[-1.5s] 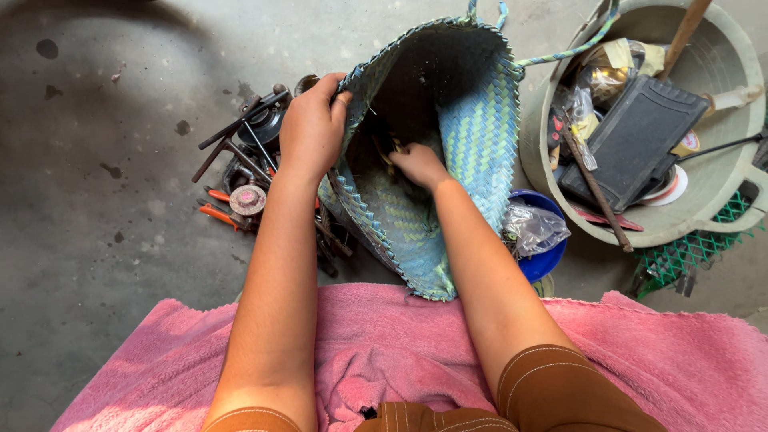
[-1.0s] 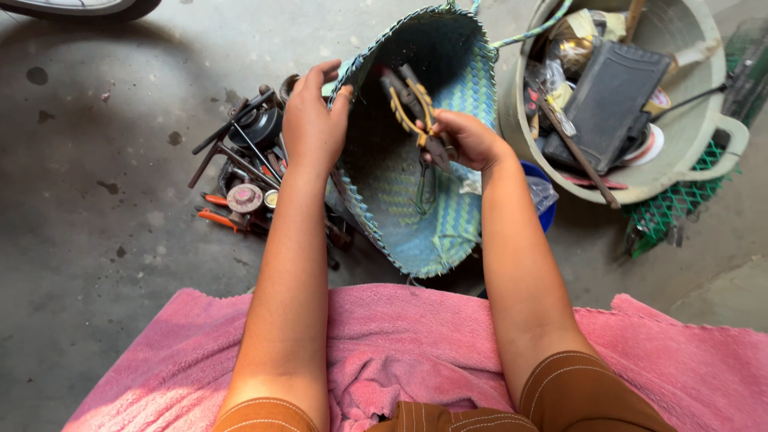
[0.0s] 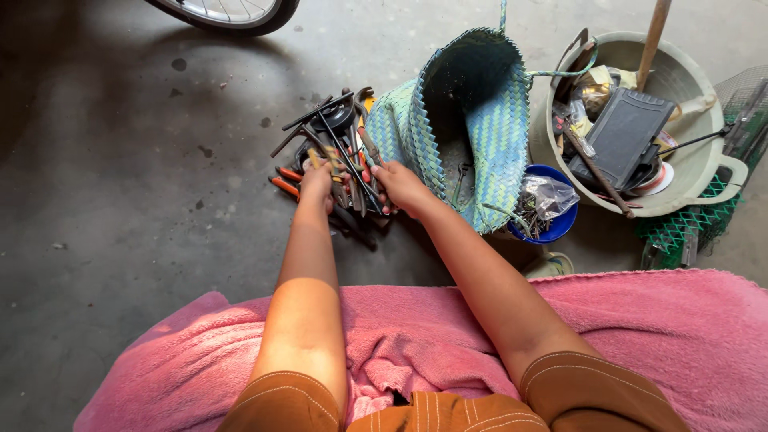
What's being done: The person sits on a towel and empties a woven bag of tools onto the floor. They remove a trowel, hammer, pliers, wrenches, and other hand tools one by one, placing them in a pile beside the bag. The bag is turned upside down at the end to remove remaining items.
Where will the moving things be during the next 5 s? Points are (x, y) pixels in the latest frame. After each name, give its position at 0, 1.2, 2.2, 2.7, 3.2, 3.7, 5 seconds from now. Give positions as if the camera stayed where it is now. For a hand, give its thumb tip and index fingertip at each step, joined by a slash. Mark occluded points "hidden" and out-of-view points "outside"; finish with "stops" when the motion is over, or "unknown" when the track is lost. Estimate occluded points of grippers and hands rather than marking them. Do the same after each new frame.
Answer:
blue-green woven bag: (456, 132) (456, 132) (456, 132) (456, 132) (458, 130) (436, 137) (422, 151)
long tool with reddish handle: (371, 149) (385, 146) (354, 166) (346, 158) stops
black T-handle wrench: (331, 134) (331, 134) (322, 138) (282, 109) stops
left hand: (331, 161)/(335, 153) (359, 167)/(363, 162) (353, 163)/(342, 152) (391, 128)/(389, 103) (467, 129)/(479, 95) (404, 125)/(401, 122) (381, 156)/(381, 137)
right hand: (373, 167)/(375, 182) (391, 163)/(387, 169) (368, 190)/(367, 183) (450, 112)/(442, 100) (447, 150)/(446, 145) (428, 175)/(447, 166) (423, 199)/(445, 190)

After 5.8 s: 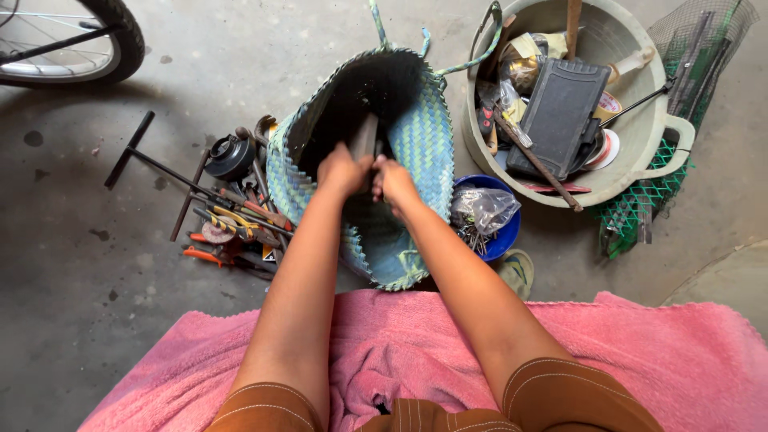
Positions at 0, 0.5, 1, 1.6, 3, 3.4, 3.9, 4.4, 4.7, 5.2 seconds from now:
blue-green woven bag: (366, 168) (366, 168) (366, 168) (366, 168) (356, 161) (360, 159) (367, 160) (370, 173) (386, 159) (190, 328)
rectangular sharpening stone: (362, 142) (334, 108) (181, 172) (231, 238) (238, 282) stops
thin metal blade tool: (380, 156) (371, 84) (240, 126) (270, 187) hidden hidden hidden hidden hidden hidden
left hand: (371, 160)/(344, 150) (337, 116)/(345, 93) (202, 158)/(215, 155) (249, 223)/(244, 228) (316, 165)/(267, 149) (329, 187)/(280, 155) (313, 170)/(287, 123) (298, 161)/(259, 113) (299, 164)/(263, 102) (256, 191)/(183, 131)
right hand: (381, 158)/(375, 168) (382, 112)/(370, 124) (265, 152)/(260, 161) (278, 194)/(286, 194) (355, 130)/(354, 116) (423, 188)/(449, 158) (440, 155)/(449, 139) (452, 141)/(457, 124) (463, 132)/(464, 112) (441, 127)/(435, 98)

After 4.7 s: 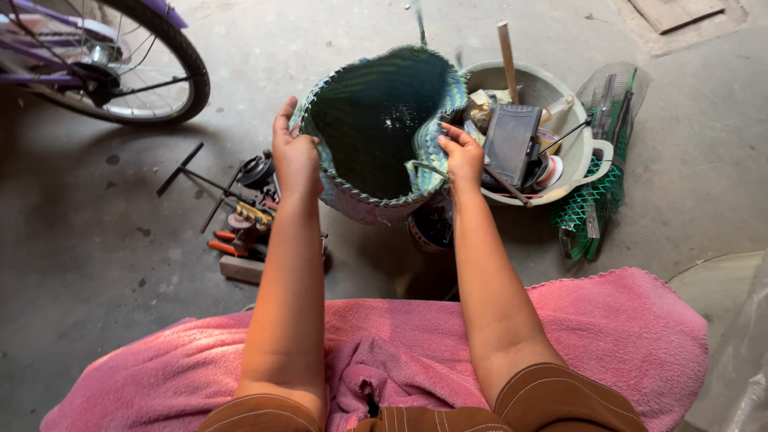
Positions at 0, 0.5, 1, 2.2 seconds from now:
blue-green woven bag: (378, 134) (264, 87) (351, 159) (322, 122)
left hand: (313, 141)/(292, 95) (290, 116)/(262, 49) (394, 215)/(407, 188) (233, 76)/(204, 30)
right hand: (439, 138)/(439, 124) (416, 103)/(413, 93) (428, 166)/(420, 170) (392, 183)/(386, 182)

